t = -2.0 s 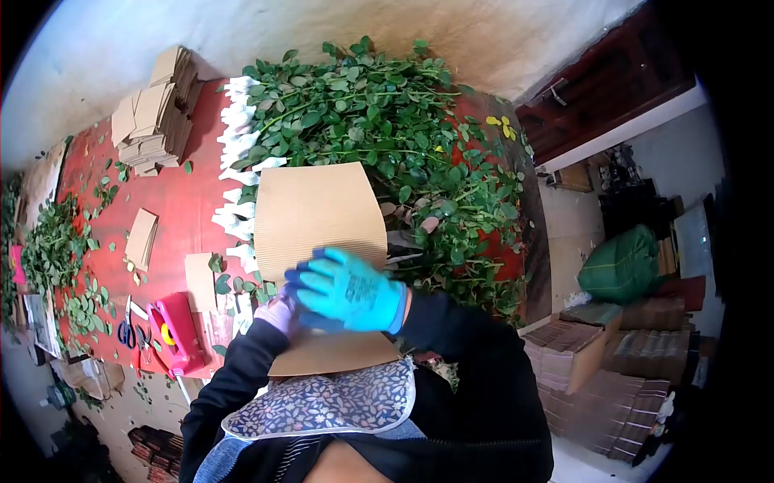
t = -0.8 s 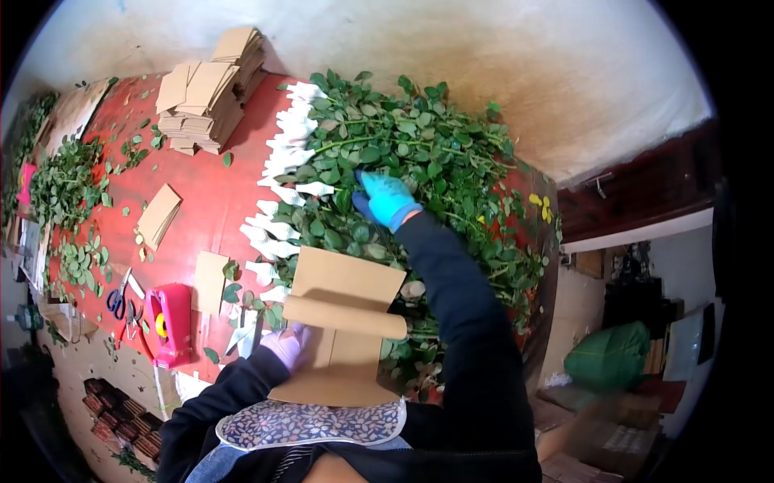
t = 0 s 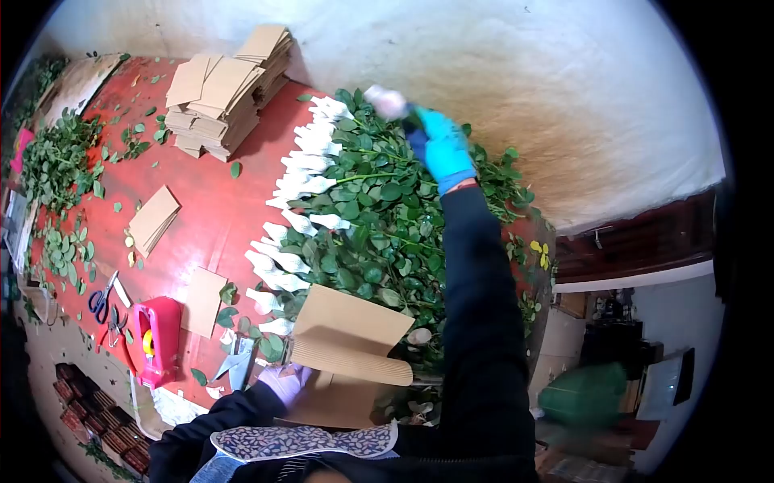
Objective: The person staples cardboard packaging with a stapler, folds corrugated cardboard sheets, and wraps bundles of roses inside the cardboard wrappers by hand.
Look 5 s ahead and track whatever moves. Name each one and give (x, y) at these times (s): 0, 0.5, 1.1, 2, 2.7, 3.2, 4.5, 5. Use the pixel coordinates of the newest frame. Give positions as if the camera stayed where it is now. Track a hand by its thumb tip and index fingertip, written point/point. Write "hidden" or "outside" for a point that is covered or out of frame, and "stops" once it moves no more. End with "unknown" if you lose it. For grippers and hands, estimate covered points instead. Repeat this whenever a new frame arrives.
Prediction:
bunch of roses: (417, 121) (465, 141) (423, 126) (502, 164) (556, 197) (485, 175) (420, 412) (394, 409)
left hand: (301, 386)/(307, 367) (302, 384)/(305, 369) (302, 388)/(310, 364) (302, 393)/(305, 367) (305, 394)/(309, 365) (305, 391)/(307, 369) (300, 368)/(312, 354) (304, 392)/(313, 355)
right hand: (403, 135)/(398, 119) (475, 138)/(463, 126) (437, 125)/(432, 115) (514, 164)/(504, 152) (570, 202)/(559, 192) (506, 178)/(496, 165) (443, 426)/(430, 414) (406, 421)/(398, 406)

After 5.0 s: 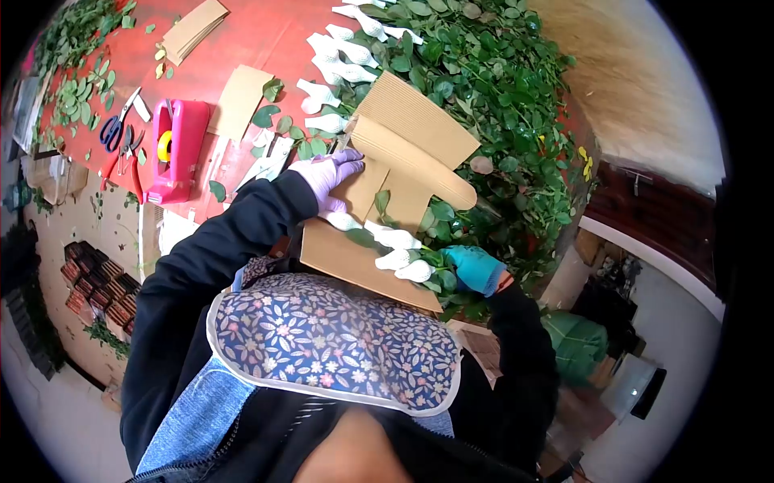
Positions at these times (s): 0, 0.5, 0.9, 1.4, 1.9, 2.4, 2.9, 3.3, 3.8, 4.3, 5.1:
bunch of roses: (433, 260) (441, 234) (400, 238) (397, 220) (382, 227) (382, 228) (374, 226) (386, 217) stops
single rose stem: hidden hidden hidden hidden hidden hidden hidden (548, 274) (429, 231) (403, 188) (390, 187)
white foam bud sleeve: hidden hidden hidden hidden hidden hidden hidden (546, 283) (404, 235) (373, 179) (369, 176)
left hand: (341, 210)/(361, 164) (344, 211)/(361, 166) (341, 212)/(347, 183) (336, 211)/(339, 201) (339, 208)/(358, 188) (344, 208)/(359, 191) (344, 202)/(368, 187) (338, 202)/(373, 177) (337, 197)/(374, 171) (339, 201)/(365, 172) (335, 204)/(364, 177)
right hand: (447, 274)/(440, 255) (448, 242)/(443, 219) (411, 241)/(404, 221) (425, 216)/(425, 182) (423, 222)/(417, 201) (430, 212)/(429, 196) (417, 210)/(415, 201) (545, 259)/(561, 231) (453, 231)/(450, 219) (421, 206)/(414, 182) (384, 194)/(397, 178)

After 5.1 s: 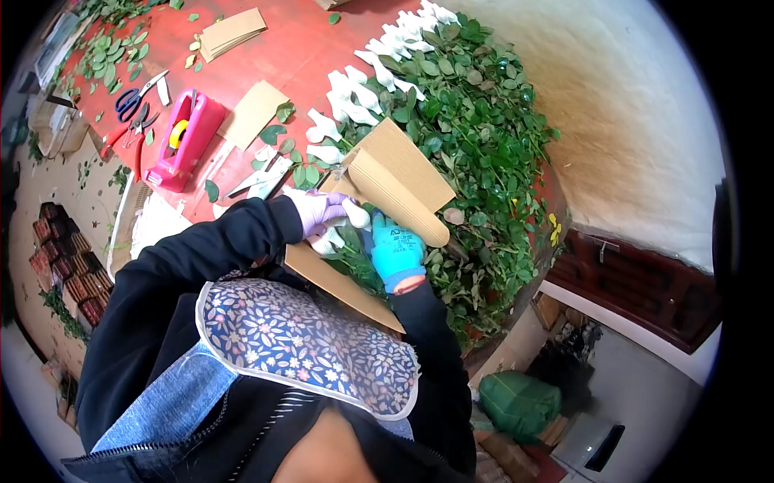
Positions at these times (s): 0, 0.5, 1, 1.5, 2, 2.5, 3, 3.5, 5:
bunch of roses: (360, 251) (360, 251) (347, 253) (340, 250) (342, 250) (355, 250) (353, 246) (358, 246) (366, 244)
white foam bud sleeve: (356, 214) (360, 217) (342, 200) (279, 221) hidden hidden hidden hidden hidden
white foam bud sleeve: hidden hidden (338, 222) (338, 222) (317, 204) hidden hidden hidden hidden
white foam bud sleeve: hidden hidden (335, 237) (335, 237) (335, 237) (330, 235) (262, 227) hidden hidden
left hand: (319, 233)/(351, 213) (350, 216)/(343, 207) (332, 199)/(325, 197) (305, 187)/(302, 183) (295, 187)/(292, 193) (312, 231)/(312, 215) (237, 217)/(227, 218) (281, 241)/(282, 229) (319, 211)/(336, 201)
right hand: (366, 233)/(380, 220) (369, 232)/(377, 229) (379, 236)/(382, 230) (379, 240)/(382, 228) (378, 238)/(381, 216) (368, 267)/(373, 261) (358, 259)/(361, 259) (348, 264)/(347, 259) (340, 264)/(344, 263)

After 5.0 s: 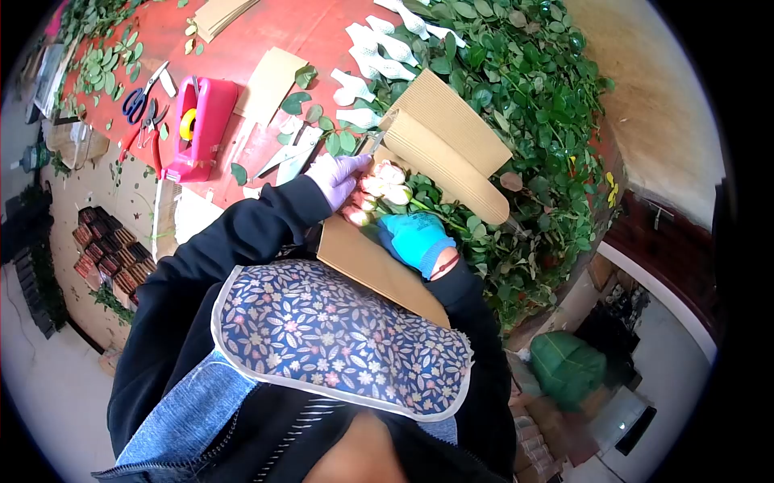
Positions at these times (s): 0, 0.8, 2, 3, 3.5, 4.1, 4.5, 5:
bunch of roses: (411, 209) (410, 211) (410, 211) (407, 209) (397, 209) (403, 216) (405, 209) (394, 207)
left hand: (356, 178)/(373, 165) (342, 182)/(361, 175) (351, 166)/(385, 140) (363, 204)/(374, 199) (363, 203)/(378, 198) (357, 202)/(380, 188) (357, 207)/(382, 189) (360, 193)/(379, 184)
right hand: (384, 233)/(389, 232) (401, 231)/(404, 220) (399, 229)/(401, 215) (402, 207)/(412, 189) (393, 208)/(401, 189) (416, 199)/(431, 178) (417, 188)/(434, 166) (407, 174)/(412, 165)

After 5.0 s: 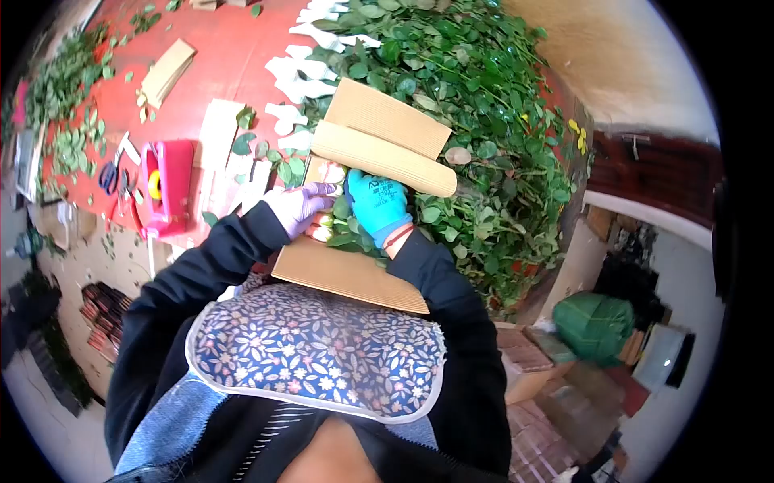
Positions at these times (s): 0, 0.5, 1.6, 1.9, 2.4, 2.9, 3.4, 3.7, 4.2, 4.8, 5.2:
bunch of roses: (356, 220) (351, 219) (387, 223) (389, 218) (390, 214) (399, 213) (375, 217) stops
left hand: (317, 215)/(333, 202) (327, 216)/(345, 189) (323, 216)/(346, 191) (319, 218)/(343, 190) (319, 218)/(344, 192) (320, 217)/(343, 193) (322, 218)/(344, 192) (323, 217)/(346, 192) (324, 216)/(342, 193) (310, 215)/(334, 193) (293, 217)/(299, 202)
right hand: (360, 185)/(363, 175) (366, 203)/(369, 188) (454, 228)/(461, 226) (459, 236)/(461, 237) (481, 219)/(482, 226) (477, 233)/(492, 214) (489, 261)/(500, 250) (464, 274)/(469, 256) (464, 231)/(467, 214) (400, 252)/(393, 226) (354, 229)/(357, 221)

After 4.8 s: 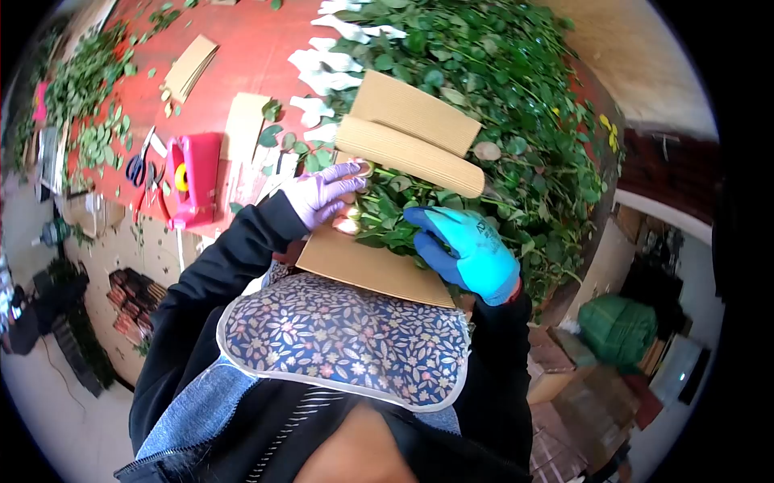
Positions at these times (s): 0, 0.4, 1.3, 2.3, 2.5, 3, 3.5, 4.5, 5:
bunch of roses: (399, 215) (399, 215) (392, 218) (407, 217) (408, 214) (400, 218) (373, 222) (369, 212) (369, 213)
left hand: (338, 204)/(362, 182) (321, 206)/(328, 192) (342, 238)/(354, 226) (344, 222)/(355, 217) (348, 224)/(357, 211) (344, 213)/(355, 212) (352, 205)/(365, 192) (356, 204)/(373, 191) (353, 216)/(375, 189)
right hand: (426, 240)/(419, 214) (381, 219)/(384, 211) (387, 210)/(395, 209) (383, 197)/(395, 196) (378, 192)/(391, 191) (363, 191)/(379, 191) (386, 195)/(389, 175) (385, 224)/(387, 221) (387, 221)/(389, 217)

